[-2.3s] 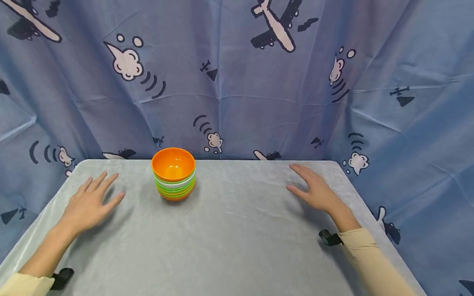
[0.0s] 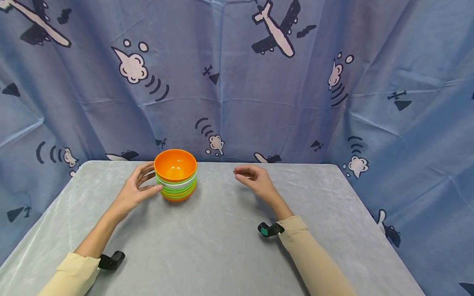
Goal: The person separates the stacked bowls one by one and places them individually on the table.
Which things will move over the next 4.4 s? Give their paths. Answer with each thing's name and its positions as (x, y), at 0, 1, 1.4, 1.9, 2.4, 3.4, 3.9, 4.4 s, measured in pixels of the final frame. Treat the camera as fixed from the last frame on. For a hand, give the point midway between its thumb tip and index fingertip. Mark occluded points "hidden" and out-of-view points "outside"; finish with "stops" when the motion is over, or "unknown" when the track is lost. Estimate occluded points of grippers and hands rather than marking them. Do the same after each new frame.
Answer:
orange plastic bowl: (175, 165) (175, 165) (175, 165) (175, 167) (176, 165) (215, 149) (227, 158) (230, 166)
left hand: (167, 173) (175, 170) stops
right hand: (244, 173) (212, 166) (202, 166) (192, 165) (193, 163) (231, 149) (241, 157) (244, 165)

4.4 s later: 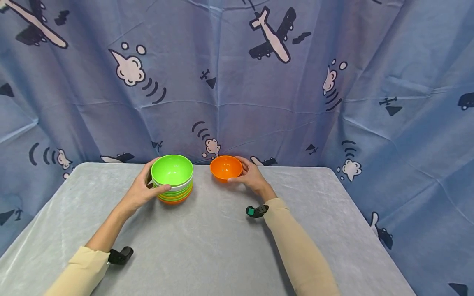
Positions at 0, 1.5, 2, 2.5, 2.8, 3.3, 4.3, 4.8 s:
green plastic bowl: (172, 171) (172, 171) (172, 171) (172, 171) (172, 171) (172, 171) (173, 170) (178, 159)
right hand: (240, 168) (249, 165) (229, 164) (213, 165) (211, 167) (195, 170) (188, 168) (196, 159)

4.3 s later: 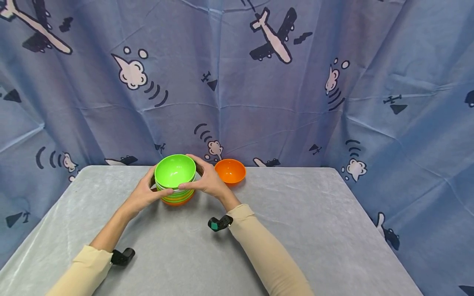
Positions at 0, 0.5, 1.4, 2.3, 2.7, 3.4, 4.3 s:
green plastic bowl: (176, 172) (180, 161) (212, 156) (245, 159) (260, 162) (263, 169) (263, 172)
right hand: (191, 170) (198, 161) (228, 155) (260, 158) (275, 162) (278, 169) (277, 171)

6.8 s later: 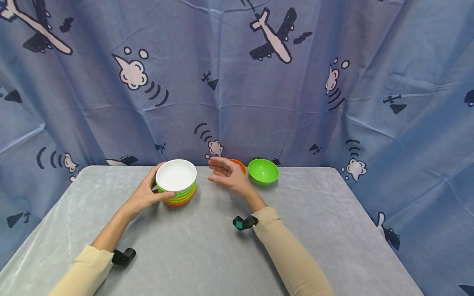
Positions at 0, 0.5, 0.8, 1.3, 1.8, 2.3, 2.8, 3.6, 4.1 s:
white plastic bowl: (176, 176) (176, 176) (176, 176) (176, 175) (176, 175) (178, 169) (190, 163) (223, 165) (243, 167)
right hand: (219, 168) (205, 171) (198, 173) (194, 174) (193, 173) (196, 167) (207, 161) (238, 164) (258, 165)

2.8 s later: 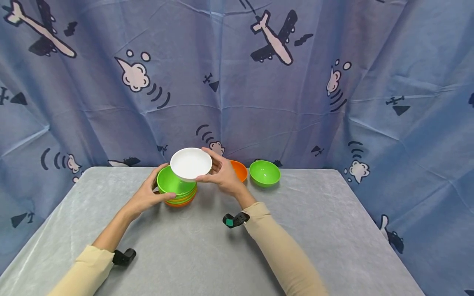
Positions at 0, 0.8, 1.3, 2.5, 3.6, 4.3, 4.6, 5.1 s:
white plastic bowl: (191, 164) (223, 166) (244, 168) (289, 167) (298, 173) stops
right hand: (208, 163) (239, 165) (259, 167) (304, 167) (312, 173) (311, 177) (313, 173) (311, 162)

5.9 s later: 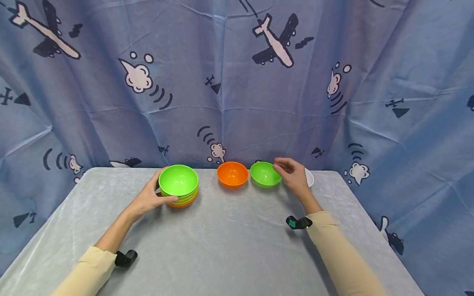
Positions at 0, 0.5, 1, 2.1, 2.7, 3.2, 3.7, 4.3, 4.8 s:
green plastic bowl: (179, 180) (179, 180) (179, 180) (179, 180) (179, 180) (179, 180) (182, 172) (205, 166) (224, 171)
right hand: (282, 164) (262, 166) (242, 168) (204, 178) (195, 180) (194, 178) (199, 171) (220, 165) (239, 170)

